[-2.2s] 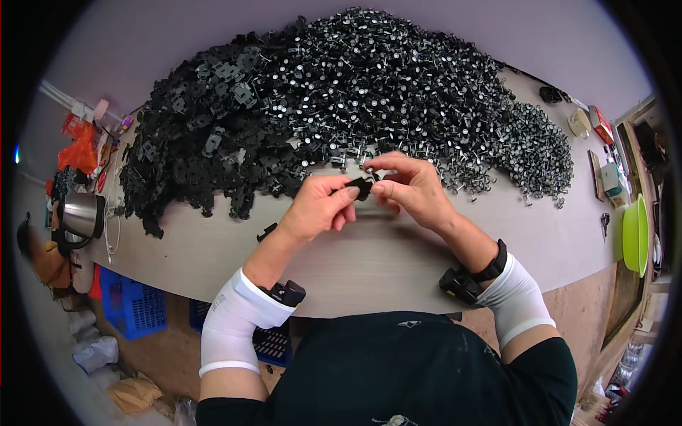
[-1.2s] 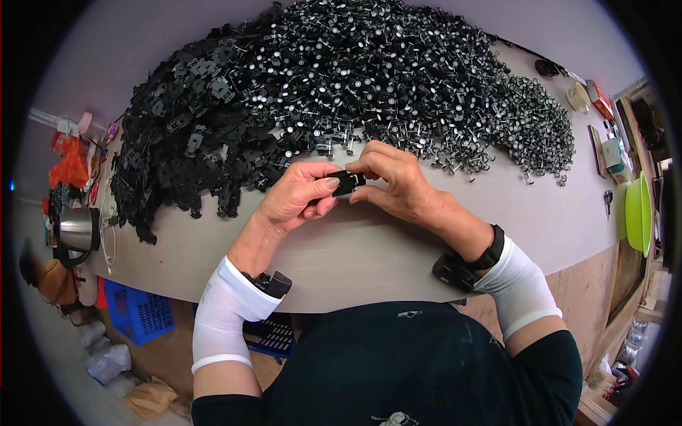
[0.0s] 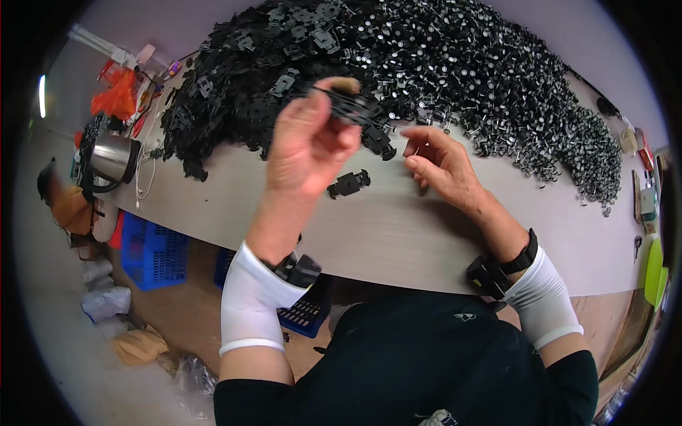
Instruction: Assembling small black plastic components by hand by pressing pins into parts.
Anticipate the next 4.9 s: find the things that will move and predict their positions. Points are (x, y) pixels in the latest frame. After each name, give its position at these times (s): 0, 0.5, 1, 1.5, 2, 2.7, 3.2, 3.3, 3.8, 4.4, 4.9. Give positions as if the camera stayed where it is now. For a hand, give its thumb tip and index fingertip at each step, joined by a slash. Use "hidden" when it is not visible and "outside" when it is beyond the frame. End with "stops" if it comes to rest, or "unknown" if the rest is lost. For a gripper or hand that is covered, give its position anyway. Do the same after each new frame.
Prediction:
black toy car chassis: (343, 104) (243, 108) (328, 82) (405, 161) (397, 153) (394, 138) (385, 133) (381, 137) (390, 230) (391, 268) (391, 268)
black toy car chassis: (377, 142) (377, 142) (377, 142) (377, 142) (377, 142) (377, 142) (377, 142) (377, 142) (377, 142) (377, 142) (382, 128)
metal axle with small wheels: hidden (256, 112) (349, 146) (410, 175) (410, 166) hidden hidden hidden hidden hidden hidden
metal axle with small wheels: hidden hidden hidden hidden (420, 137) (395, 142) (394, 145) (389, 150) hidden hidden hidden
left hand: (314, 92)/(353, 88) (199, 100)/(246, 81) (329, 85)/(341, 75) (409, 175)/(415, 159) (403, 175)/(409, 146) (399, 163)/(400, 117) (386, 134)/(396, 137) (381, 129)/(391, 132) (358, 115)/(361, 117) (352, 114)/(351, 116) (375, 130)/(376, 127)
right hand: (406, 165)/(403, 136) (307, 239)/(299, 233) (370, 213)/(359, 203) (440, 143)/(446, 136) (426, 145)/(425, 135) (406, 153)/(413, 146) (404, 143)/(409, 124) (409, 141)/(415, 124) (410, 225)/(399, 213) (346, 192)/(346, 175) (372, 146)/(376, 148)

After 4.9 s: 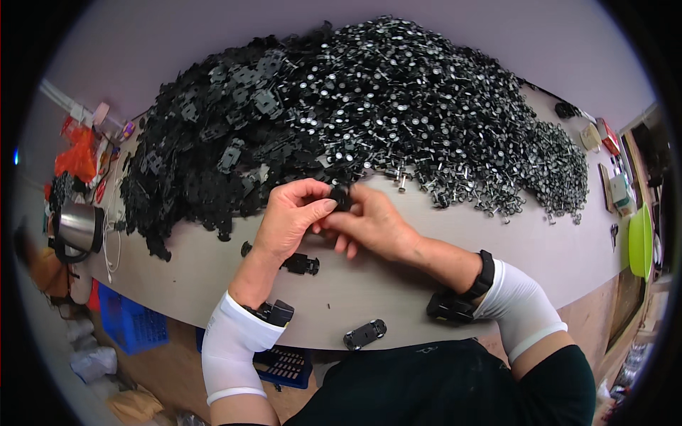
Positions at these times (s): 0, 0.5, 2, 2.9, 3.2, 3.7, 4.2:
black toy car chassis: (338, 199) (334, 204) (349, 214) (332, 206) (330, 206) (330, 202) (336, 199)
metal axle with small wheels: hidden hidden (362, 212) (346, 209) (346, 209) (345, 205) hidden
metal axle with small wheels: hidden hidden hidden (388, 173) (388, 227) (405, 216) (355, 200)
left hand: (331, 199)/(331, 194) (333, 208)/(334, 191) (349, 215)/(355, 209) (341, 206)/(342, 193) (338, 206)/(341, 192) (337, 206)/(338, 189) (342, 210)/(343, 184)
right hand: (330, 216)/(334, 216) (346, 198)/(352, 202) (365, 224)/(362, 197) (386, 165)/(389, 173) (390, 212)/(392, 215) (413, 219)/(419, 208) (360, 203)/(354, 203)

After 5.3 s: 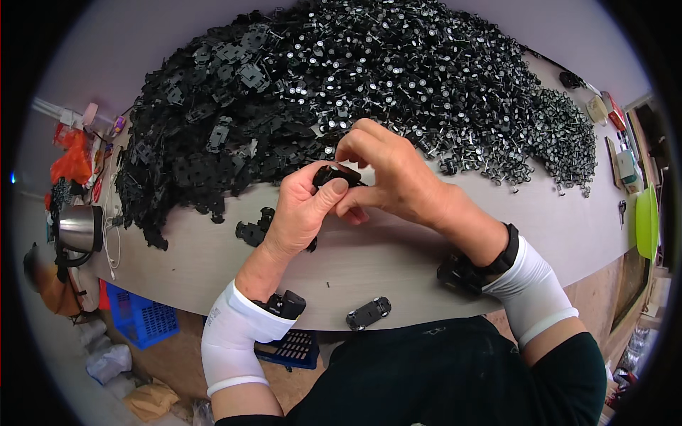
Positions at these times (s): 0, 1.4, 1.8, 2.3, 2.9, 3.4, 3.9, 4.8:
black toy car chassis: (309, 244) (304, 239) (329, 195) (333, 173) (340, 166) (328, 155) (333, 164) (325, 165)
metal axle with small wheels: hidden hidden hidden (399, 152) (371, 164) (349, 158) (338, 165) hidden
left hand: (341, 178)/(351, 168) (325, 155)/(330, 150) (330, 187)/(334, 182) (337, 179)/(344, 159) (340, 174)/(343, 152) (340, 173)/(334, 132) (346, 176)/(339, 126) (340, 167)/(345, 157)
right hand: (345, 193)/(354, 162) (326, 241)/(325, 217) (361, 183)/(357, 167) (406, 152)/(403, 141) (381, 172)/(380, 167) (355, 165)/(354, 164) (349, 171)/(355, 159) (345, 176)/(347, 166)

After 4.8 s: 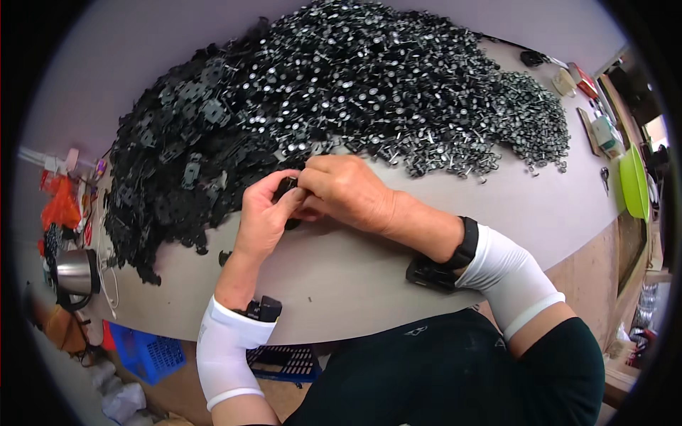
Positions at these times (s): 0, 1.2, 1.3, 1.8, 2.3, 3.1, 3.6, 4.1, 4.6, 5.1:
black toy car chassis: (288, 189) (300, 195) (301, 197) (303, 193) (307, 205) (304, 303) stops
black toy car chassis: hidden hidden hidden hidden hidden (293, 189) (282, 162) (309, 185) (324, 184) (312, 188)
metal axle with small wheels: hidden (368, 203) (367, 202) (322, 190) hidden hidden hidden hidden hidden hidden
metal axle with small wheels: hidden hidden hidden hidden hidden hidden hidden (377, 195) (337, 179) (337, 187)
left hand: (304, 187)/(309, 176) (299, 189)/(287, 198) (301, 189)/(293, 196) (302, 186)/(299, 190) (281, 180)/(294, 186) (261, 167)/(265, 164) (284, 173)/(294, 173) (297, 181)/(306, 180) (307, 186)/(318, 185) (306, 181)/(315, 181)
right hand: (310, 195)/(309, 185) (382, 211)/(382, 194) (383, 209)/(385, 192) (335, 200)/(327, 180) (326, 214)/(323, 189) (313, 195)/(319, 186) (294, 195)/(304, 183) (385, 209)/(371, 184) (338, 192)/(333, 165) (339, 209)/(326, 180)

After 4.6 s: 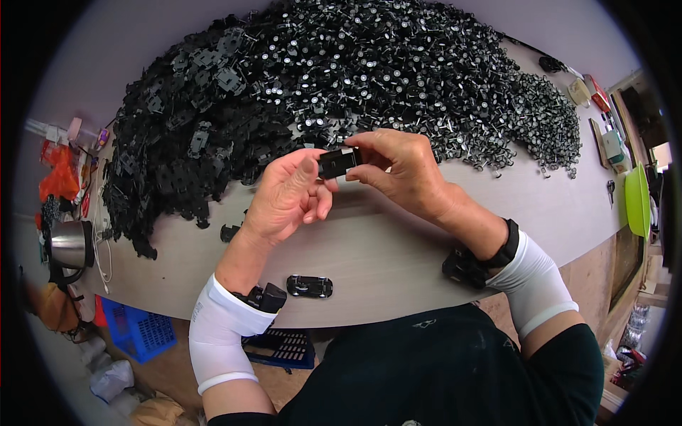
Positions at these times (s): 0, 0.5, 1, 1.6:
black toy car chassis: (339, 163) (325, 166) (330, 177) (312, 165)
metal axle with small wheels: (353, 159) (352, 166) (335, 178) (329, 170)
left hand: (322, 162)/(331, 163) (319, 158)/(328, 160) (322, 166)/(330, 170) (317, 169)/(319, 149)
right hand: (352, 173)/(350, 144) (352, 189)/(342, 158) (341, 189)/(332, 158) (377, 149)/(378, 137)

